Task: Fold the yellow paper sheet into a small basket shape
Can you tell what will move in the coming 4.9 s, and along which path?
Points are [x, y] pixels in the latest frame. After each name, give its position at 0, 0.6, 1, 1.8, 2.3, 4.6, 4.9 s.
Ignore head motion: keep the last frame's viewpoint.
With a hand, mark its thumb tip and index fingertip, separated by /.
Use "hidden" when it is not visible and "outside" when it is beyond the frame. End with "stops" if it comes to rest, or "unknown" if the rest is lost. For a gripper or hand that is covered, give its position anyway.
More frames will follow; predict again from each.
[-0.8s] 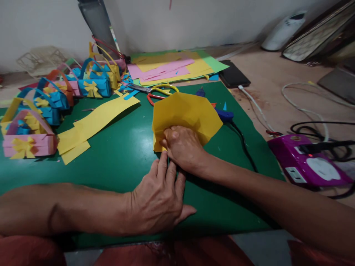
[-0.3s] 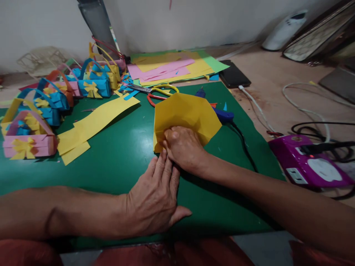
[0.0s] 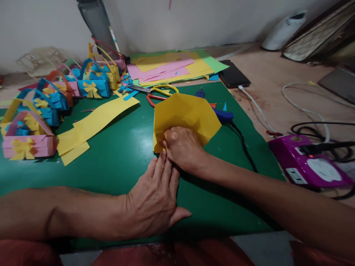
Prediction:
yellow folded paper sheet: [185, 120] [184, 120] [188, 124] [184, 123] [183, 127] [181, 120] [183, 127]
left hand: [190, 211]/[178, 164] [190, 212]/[177, 163] [178, 213]/[170, 165] [185, 190]/[169, 160] [185, 188]/[175, 155] [195, 195]/[172, 163] [198, 194]/[178, 159]
right hand: [166, 140]/[166, 141] [165, 140]/[166, 141] [167, 143]/[164, 141] [173, 147]/[169, 146] [191, 165]/[178, 152] unknown

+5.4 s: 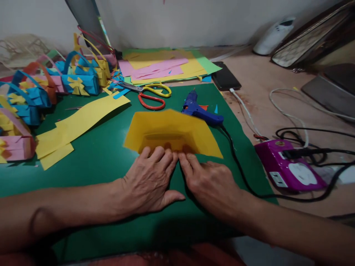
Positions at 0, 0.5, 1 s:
left hand: [188, 197]/[173, 157] [193, 191]/[176, 157] [195, 188]/[183, 157]
right hand: [193, 167]/[181, 156] [196, 166]/[208, 170] [195, 148]/[195, 149]

